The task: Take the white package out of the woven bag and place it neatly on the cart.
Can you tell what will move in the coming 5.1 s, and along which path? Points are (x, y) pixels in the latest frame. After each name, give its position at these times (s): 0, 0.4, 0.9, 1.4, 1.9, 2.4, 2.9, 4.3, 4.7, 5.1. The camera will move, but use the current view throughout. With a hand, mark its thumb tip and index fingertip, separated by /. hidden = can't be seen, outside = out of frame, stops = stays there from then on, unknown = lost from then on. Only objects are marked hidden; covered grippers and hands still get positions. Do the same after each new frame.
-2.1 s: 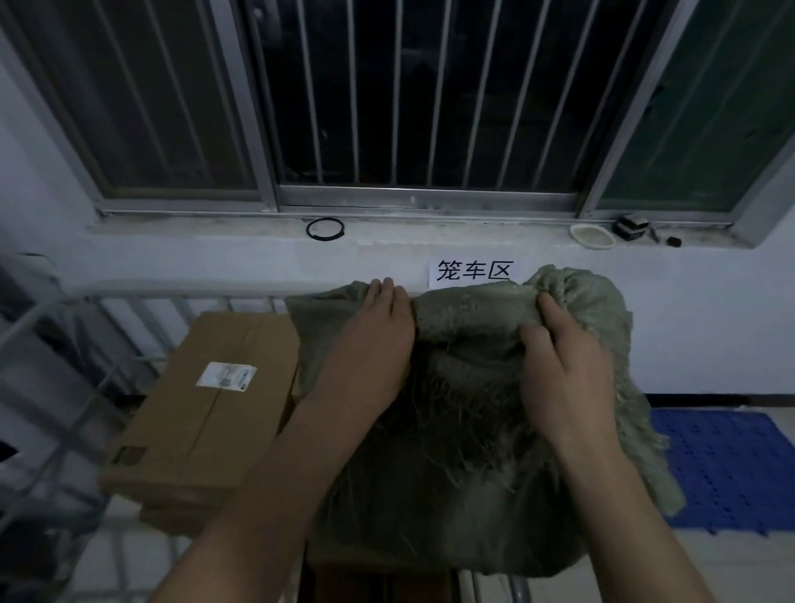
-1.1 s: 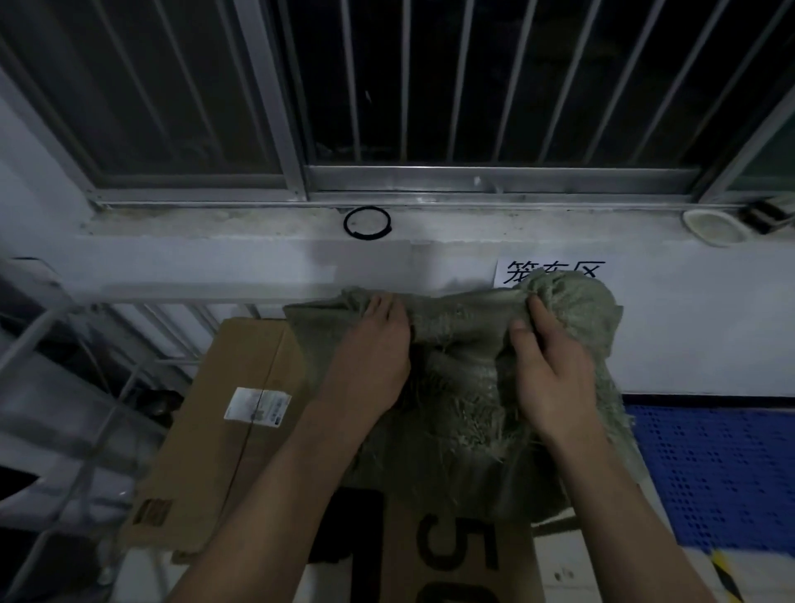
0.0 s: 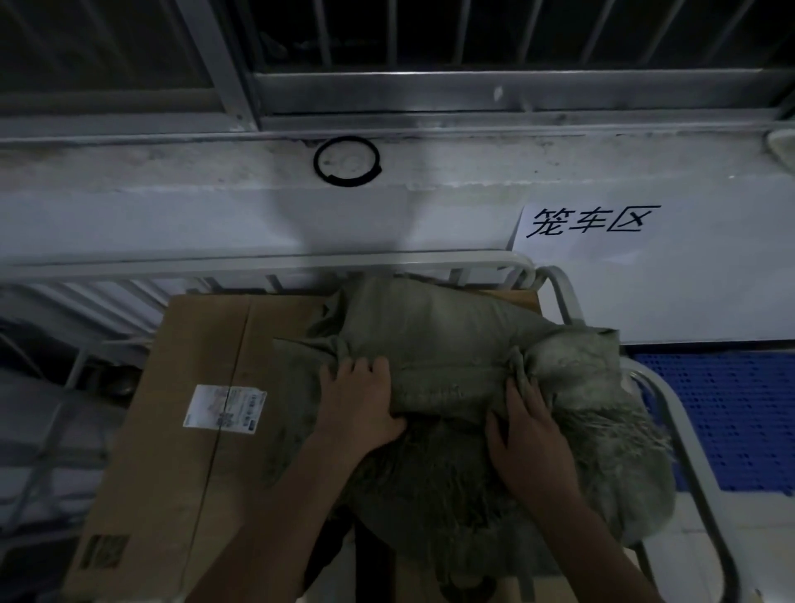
green woven bag: (462, 420) (459, 428) (463, 451) (478, 472) (454, 434) (453, 413) (471, 396) (466, 389) (467, 408) (505, 415)
left hand: (406, 417)/(383, 374) (384, 599)/(372, 569) (429, 582)/(433, 460) outside/(409, 526) (425, 336)/(403, 283) (428, 348)/(410, 298) (399, 261)/(398, 246) (437, 395)/(410, 319) (438, 361)/(407, 272) (451, 289)/(379, 165)
right hand: (489, 415)/(511, 377) (503, 558)/(512, 497) (502, 566)/(498, 449) outside (485, 332)/(513, 287) (465, 333)/(474, 292) (490, 250)/(517, 232) (463, 398)/(486, 340) (494, 366)/(500, 353) (644, 265)/(615, 210)

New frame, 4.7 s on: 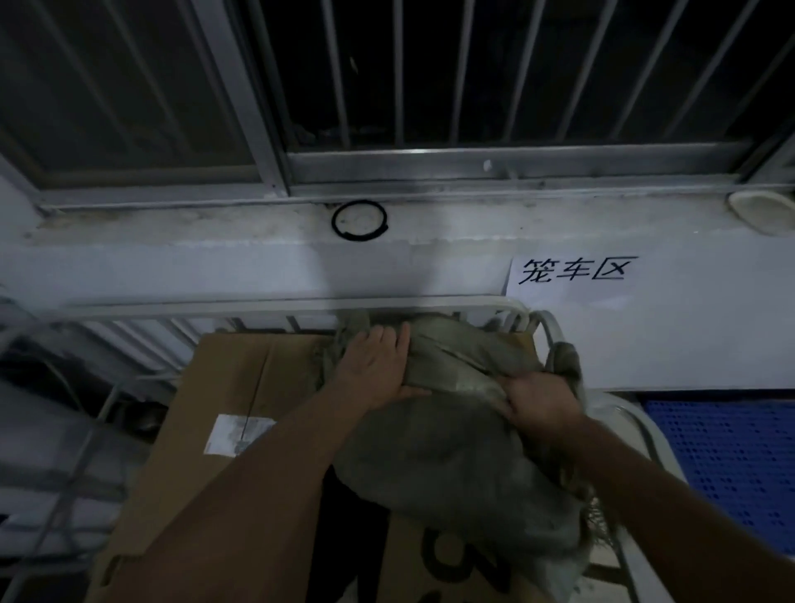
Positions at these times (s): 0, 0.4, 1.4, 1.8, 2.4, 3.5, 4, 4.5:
green woven bag: (457, 435) (475, 404) (476, 417) (500, 340) (617, 280) hidden hidden hidden
left hand: (431, 392)/(406, 314) (433, 326)/(378, 233) (406, 327)/(389, 303) outside unknown
right hand: (480, 397)/(487, 387) (579, 307)/(557, 265) (530, 385)/(596, 311) outside unknown

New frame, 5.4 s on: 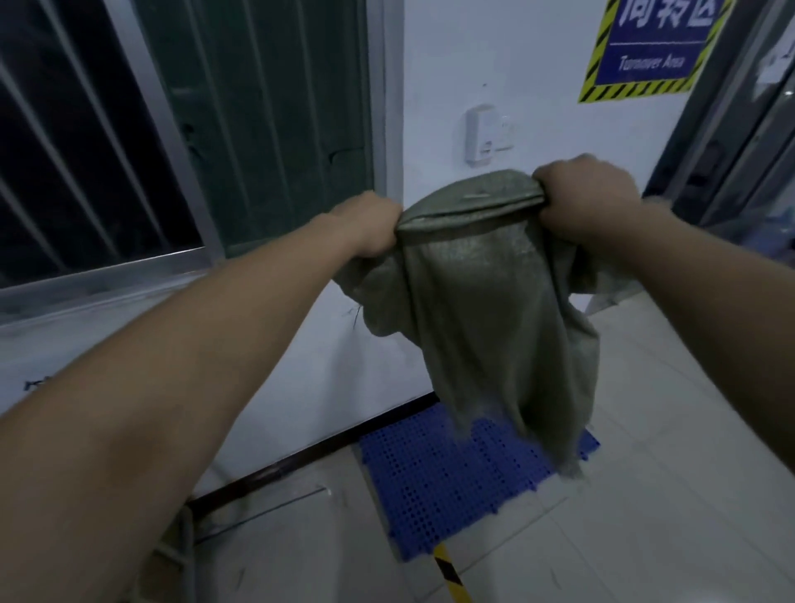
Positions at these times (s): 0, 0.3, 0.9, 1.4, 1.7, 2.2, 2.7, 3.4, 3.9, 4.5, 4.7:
green woven bag: (491, 305) (441, 312) (368, 344) (366, 408) (360, 454) (352, 490) stops
left hand: (397, 231)/(394, 238) (339, 231)/(336, 237) (282, 262)/(283, 257) (281, 356)/(278, 355) (295, 406)/(274, 384) (243, 401)/(223, 395) (178, 425)/(144, 406) outside outside outside outside
right hand: (547, 206)/(541, 193) (467, 217)/(463, 209) (406, 246)/(404, 243) (378, 336)/(380, 330) (359, 376)/(354, 347) (356, 400)/(358, 372) (293, 400)/(300, 364) (106, 498)/(140, 428) outside outside outside

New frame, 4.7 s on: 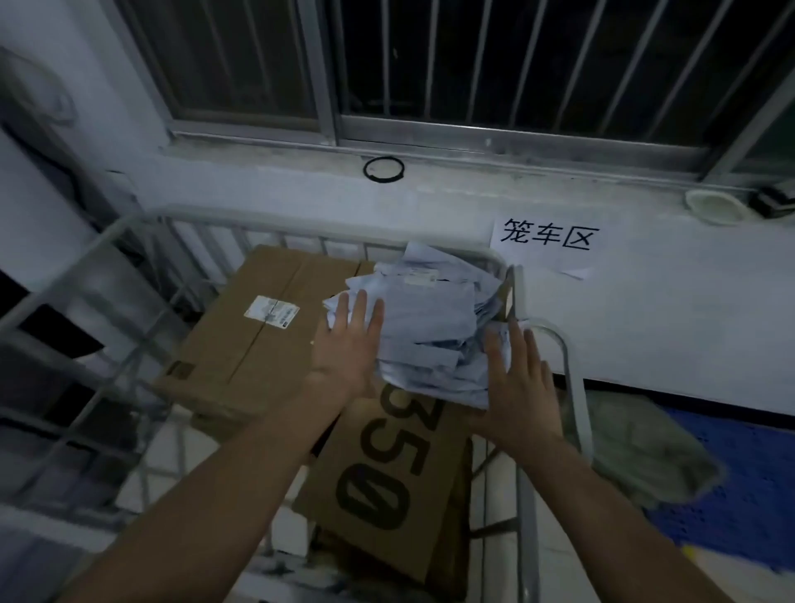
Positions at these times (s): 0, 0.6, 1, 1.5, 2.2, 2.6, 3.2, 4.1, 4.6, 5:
pile of white packages: (425, 333) (422, 322) (423, 329) (422, 328) (399, 364) (376, 400) (374, 433) (383, 438) (379, 433) (352, 333)
white package with black mark: (416, 311) (417, 294) (417, 293) (417, 291) (389, 335) (358, 367) (359, 399) (372, 391) (368, 382) (320, 363)
left hand: (373, 377)/(374, 296) (419, 351)/(415, 299) (401, 397)/(416, 322) (410, 374)/(415, 331) (379, 402)/(386, 370) (340, 428)/(352, 410) (339, 525)/(353, 481) (368, 398)/(384, 329) (374, 375)/(362, 335) (340, 329)/(332, 282)
right hand: (450, 419)/(492, 326) (432, 392)/(429, 329) (427, 388)/(430, 336) (431, 379)/(430, 354) (400, 412)/(399, 391) (369, 469)/(365, 438) (326, 547)/(359, 516) (390, 399)/(413, 325) (407, 366)/(412, 350) (374, 324)/(378, 301)

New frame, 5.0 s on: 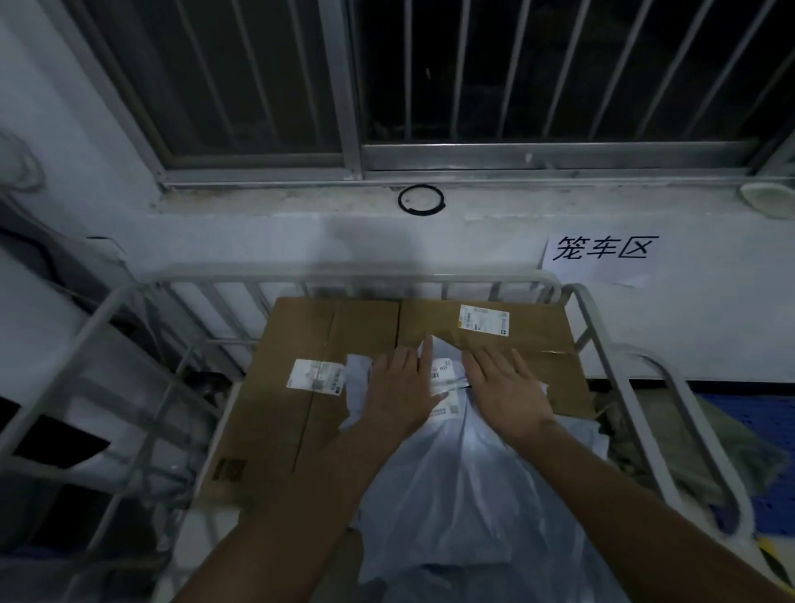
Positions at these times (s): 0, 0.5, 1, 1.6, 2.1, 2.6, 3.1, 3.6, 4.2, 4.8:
white package with black mark: (435, 454) (295, 398) (321, 331) (331, 350) (336, 352) (337, 353) (329, 345) (321, 338) stops
white package with label: hidden (480, 420) (480, 420) (480, 420) (480, 420) (480, 420) (480, 420) (480, 420) (454, 419) (441, 392)
left hand: (444, 404)/(418, 347) (303, 345)/(288, 292) (297, 309)/(271, 290) (316, 343)/(316, 326) (319, 346)/(318, 325) (319, 347)/(318, 326) (313, 341)/(313, 327) (322, 359)/(319, 332) (381, 444)/(397, 406) (380, 403)/(378, 390)
right hand: (483, 393)/(478, 362) (330, 347)/(341, 325) (338, 356)/(351, 322) (336, 338)/(351, 322) (340, 343)/(354, 324) (341, 347)/(355, 326) (329, 349)/(346, 332) (399, 407)/(418, 375) (392, 503)/(411, 424) (422, 437)/(419, 396)

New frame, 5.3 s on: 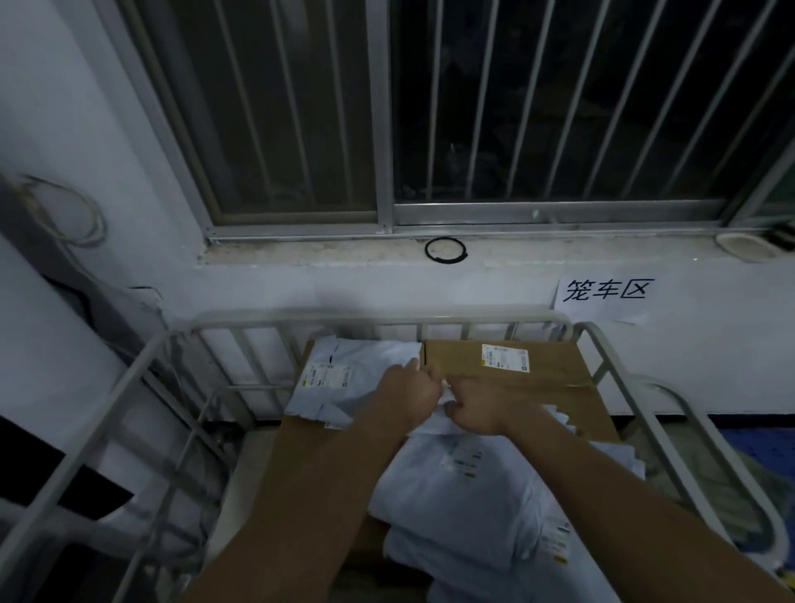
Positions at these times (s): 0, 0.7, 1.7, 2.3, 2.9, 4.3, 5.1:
white package with label: (437, 413) (362, 396) (348, 398) (339, 484) (356, 490) (337, 483) (337, 483)
left hand: (406, 426)/(407, 400) (327, 409)/(337, 350) (306, 410)/(317, 377) (263, 577)/(279, 531) (321, 475)/(312, 444) (391, 479)/(376, 447) (544, 529)/(479, 476)
right hand: (441, 408)/(439, 385) (407, 404)/(399, 370) (352, 417)/(354, 381) (315, 541)/(330, 514) (361, 466)/(372, 440) (480, 462)/(474, 441) (533, 499)/(496, 462)

